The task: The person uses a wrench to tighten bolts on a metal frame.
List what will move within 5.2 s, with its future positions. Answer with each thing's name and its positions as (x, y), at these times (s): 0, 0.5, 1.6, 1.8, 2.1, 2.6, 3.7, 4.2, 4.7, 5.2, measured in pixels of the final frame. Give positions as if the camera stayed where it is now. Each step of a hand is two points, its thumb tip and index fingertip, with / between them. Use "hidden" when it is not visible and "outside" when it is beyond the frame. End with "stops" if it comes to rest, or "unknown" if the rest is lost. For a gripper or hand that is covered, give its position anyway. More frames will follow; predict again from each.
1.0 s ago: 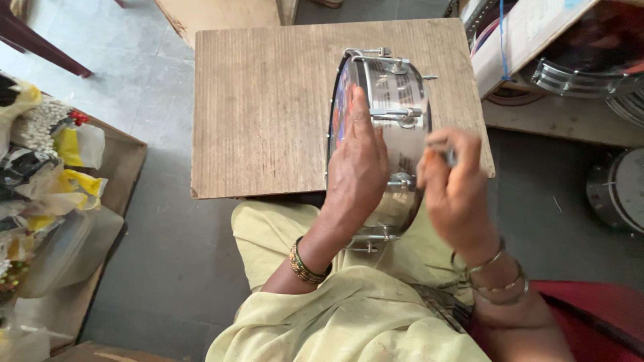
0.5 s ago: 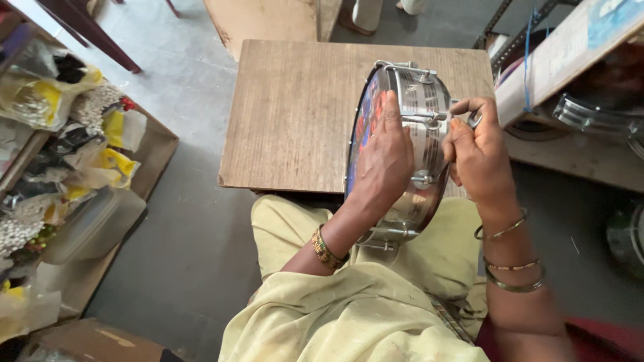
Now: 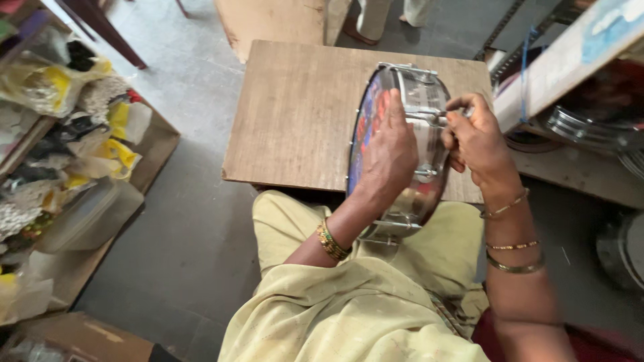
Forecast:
chrome drum with tension bolts: (402, 151) (410, 147) (426, 141) (427, 142) (425, 147) (422, 145) (416, 153) stops
small steel wrench: (459, 115) (470, 179) (483, 189) (488, 158) (489, 150) (473, 198) (497, 162) (498, 150) (471, 158) (456, 120)
left hand: (408, 128)/(389, 92) (408, 126)/(389, 85) (425, 142)/(412, 96) (425, 140)/(412, 96) (422, 134)/(408, 91) (418, 134)/(400, 90) (408, 141)/(389, 122) (402, 150)/(386, 131) (398, 158)/(380, 138) (400, 162)/(384, 140)
right hand: (450, 113)/(448, 107) (463, 168)/(475, 165) (485, 179)/(495, 172) (483, 148)/(485, 141) (492, 136)/(494, 130) (470, 196)/(478, 193) (508, 145)/(513, 145) (509, 142)/(521, 138) (465, 152)/(473, 147) (459, 93)/(456, 87)

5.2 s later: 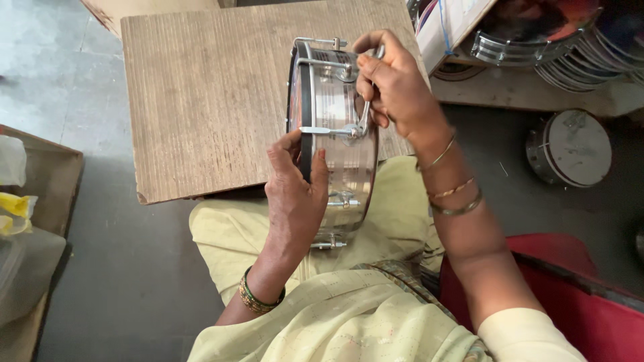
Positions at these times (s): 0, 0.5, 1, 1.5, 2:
small steel wrench: (370, 88) (377, 145) (373, 91) (376, 102) (381, 131)
left hand: (320, 152)/(296, 131) (314, 154)/(285, 136) (313, 161)/(286, 145) stops
right hand: (366, 56)/(361, 49) (373, 135)/(376, 132) (370, 56)/(364, 43) (366, 86)/(369, 74) (377, 114)/(380, 104)

